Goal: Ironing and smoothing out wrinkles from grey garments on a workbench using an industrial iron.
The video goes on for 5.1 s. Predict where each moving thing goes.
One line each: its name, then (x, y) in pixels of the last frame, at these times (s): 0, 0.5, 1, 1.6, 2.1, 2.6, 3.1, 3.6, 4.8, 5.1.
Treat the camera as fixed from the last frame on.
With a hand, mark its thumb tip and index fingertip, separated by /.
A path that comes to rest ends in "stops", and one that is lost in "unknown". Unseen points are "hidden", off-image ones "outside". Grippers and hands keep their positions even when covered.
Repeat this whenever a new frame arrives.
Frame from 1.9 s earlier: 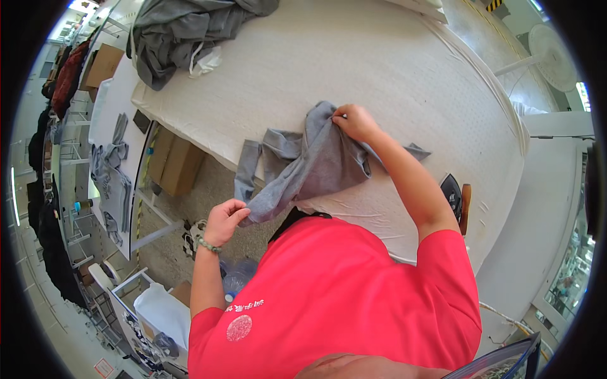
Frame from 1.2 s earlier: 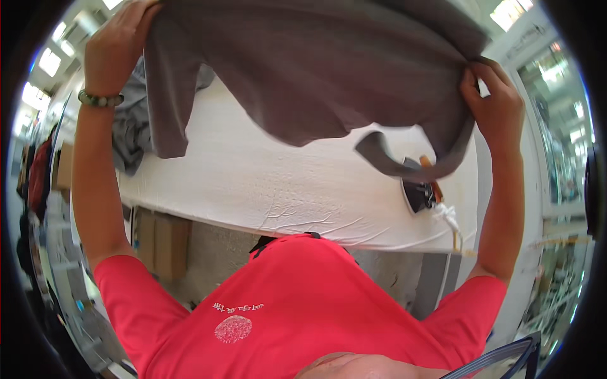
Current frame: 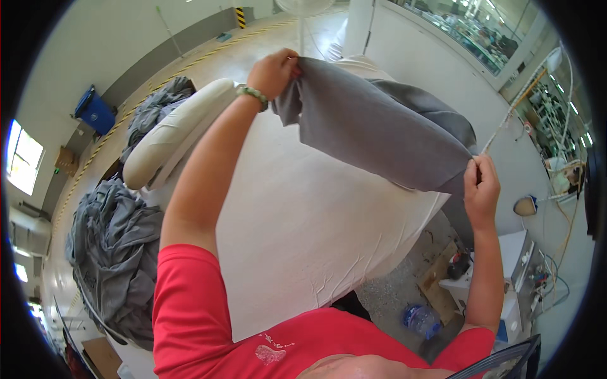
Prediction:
grey MERCI hoodie: (379, 128) (312, 201) (300, 205) (298, 218) (298, 217) (290, 222) (311, 221) (303, 213) stops
left hand: (294, 58)/(296, 58) (239, 152)/(240, 150) (296, 250)/(296, 232) (223, 274)/(222, 270) (226, 326)/(230, 325) (295, 318)/(288, 321) (314, 158)/(297, 158) (293, 153)/(292, 150) (300, 152)/(296, 150) (306, 156)/(304, 153)
right hand: (471, 160)/(472, 161) (342, 275)/(344, 271) (297, 294)/(297, 291) (337, 268)/(334, 262) (355, 227)/(365, 219) (368, 212)/(367, 213) (360, 233)/(360, 227) (368, 236)/(371, 230) (367, 218)/(368, 214) (320, 153)/(324, 153)

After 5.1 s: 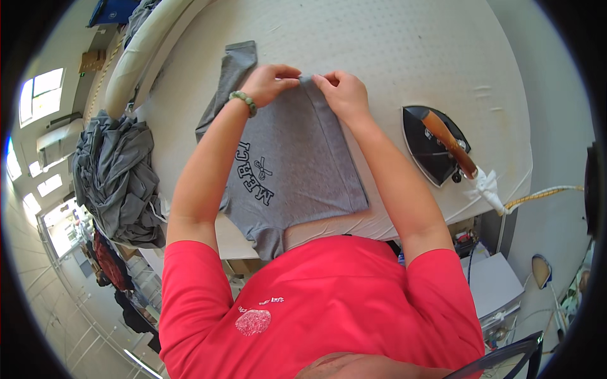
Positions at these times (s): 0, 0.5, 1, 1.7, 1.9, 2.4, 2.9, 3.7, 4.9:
left hand: (295, 81)/(297, 74) (306, 85)/(306, 79) (306, 76)/(303, 72) (305, 81)/(303, 70) (315, 109)/(309, 90) (334, 103)/(317, 78) (364, 184)/(358, 156) (326, 127)/(317, 101) (316, 96)/(309, 74)
right hand: (317, 80)/(327, 79) (313, 76)/(317, 80) (342, 196)/(348, 189) (351, 188)/(357, 184) (338, 118)/(338, 120) (351, 196)/(353, 193) (323, 173)/(322, 149) (325, 97)/(317, 76) (313, 72)/(319, 69)

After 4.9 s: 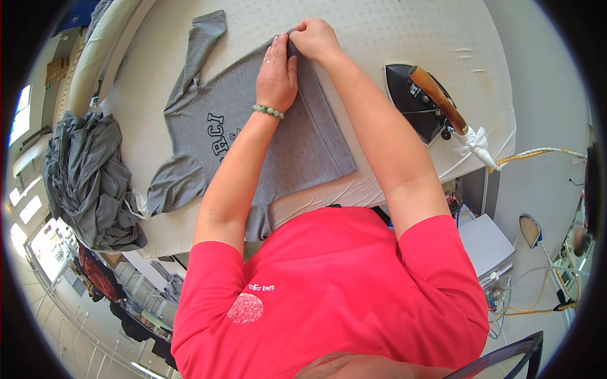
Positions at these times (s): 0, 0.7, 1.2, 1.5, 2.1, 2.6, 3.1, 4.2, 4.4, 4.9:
left hand: (295, 57)/(286, 36) (311, 55)/(292, 32) (334, 126)/(325, 96) (336, 137)/(330, 106) (269, 65)/(263, 41) (288, 140)/(285, 117) (329, 139)/(320, 117) (262, 198)/(248, 195) (248, 210)/(245, 214) (237, 203)/(241, 206)
right hand: (289, 36)/(295, 34) (332, 159)/(333, 161) (345, 154)/(348, 149) (309, 144)/(316, 112) (281, 63)/(283, 36) (337, 125)/(329, 109) (337, 131)/(341, 123) (306, 146)/(305, 114) (303, 147)/(299, 115) (224, 193)/(216, 195)

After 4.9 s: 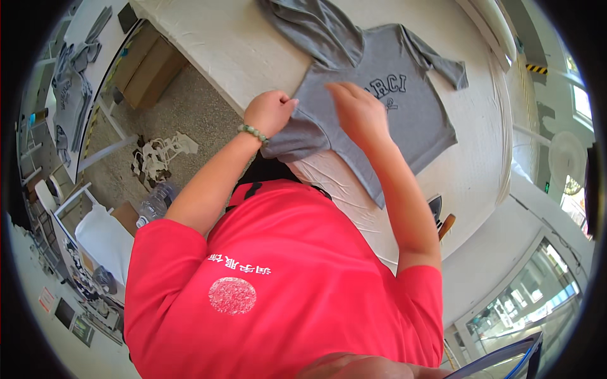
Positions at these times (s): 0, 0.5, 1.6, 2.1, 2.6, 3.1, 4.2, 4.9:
grey MERCI hoodie: (389, 106) (384, 113) (386, 111) (384, 109) (385, 109) (387, 109) (389, 108) (370, 118)
left hand: (295, 103)/(286, 106) (298, 108)/(288, 110) (301, 117)/(301, 115) (302, 118)/(299, 112) (288, 103)/(278, 101) (281, 108)/(278, 102) (352, 32)/(352, 27) (367, 22)/(385, 27)
right hand: (340, 100)/(332, 88) (323, 66)/(321, 65) (330, 147)/(333, 146) (324, 146)/(325, 144) (294, 108)/(299, 77) (290, 106)/(297, 77) (394, 26)/(395, 27) (452, 77)/(449, 67)

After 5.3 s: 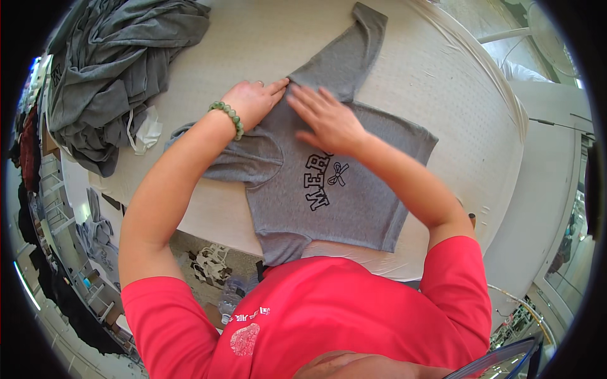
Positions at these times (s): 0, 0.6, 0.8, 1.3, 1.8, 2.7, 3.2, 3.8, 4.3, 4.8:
black industrial iron with wooden handle: (471, 221) (471, 221) (471, 221) (420, 193) (280, 114) (301, 228) (233, 248) (362, 260) (430, 249) (431, 256)
left hand: (256, 107)/(280, 88) (262, 107)/(277, 95) (256, 107)/(274, 93) (273, 99)/(279, 93) (263, 117)/(266, 110) (258, 216)/(247, 195) (286, 262)/(282, 261) (254, 252)/(252, 252) (378, 227)/(387, 205) (406, 207)/(413, 184)
right hand: (304, 126)/(299, 92) (393, 182)/(405, 158) (460, 227)/(481, 224) (428, 178)/(433, 167) (299, 89)/(319, 91) (329, 201)/(342, 178) (260, 201)/(271, 186) (381, 248)/(380, 228) (438, 241)/(446, 227) (437, 239)/(443, 227)

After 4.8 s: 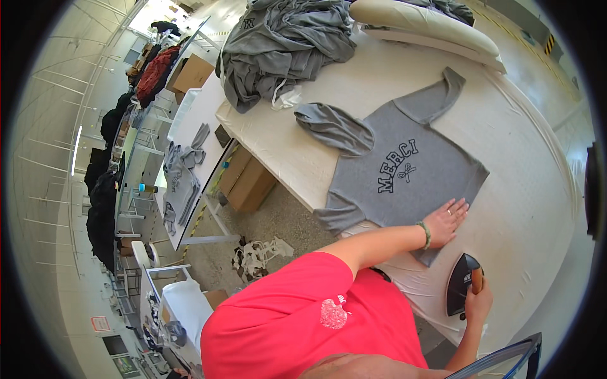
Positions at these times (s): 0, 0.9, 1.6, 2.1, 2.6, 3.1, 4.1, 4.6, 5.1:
grey MERCI hoodie: (406, 172) (406, 172) (406, 172) (406, 172) (406, 172) (406, 172) (406, 172) (406, 172) (388, 214)
black industrial iron with wooden handle: (465, 285) (426, 258) (466, 154) (486, 175) (485, 210) (470, 200) (490, 202) (484, 271) (496, 269)
left hand: (455, 238)/(466, 215) (470, 197)/(483, 181) (424, 126)/(434, 116) (422, 119)/(432, 109) (449, 165)/(462, 155) (416, 138)/(436, 133) (471, 274)/(466, 300) (330, 175)/(321, 173) (315, 236)/(315, 248)
right hand: (474, 285)/(483, 275) (419, 279)/(433, 257) (473, 164)/(476, 158) (490, 175)/(495, 186) (491, 212)/(498, 215) (468, 209)/(475, 207) (495, 180)/(499, 189) (492, 273)/(502, 263) (434, 186)/(436, 174)

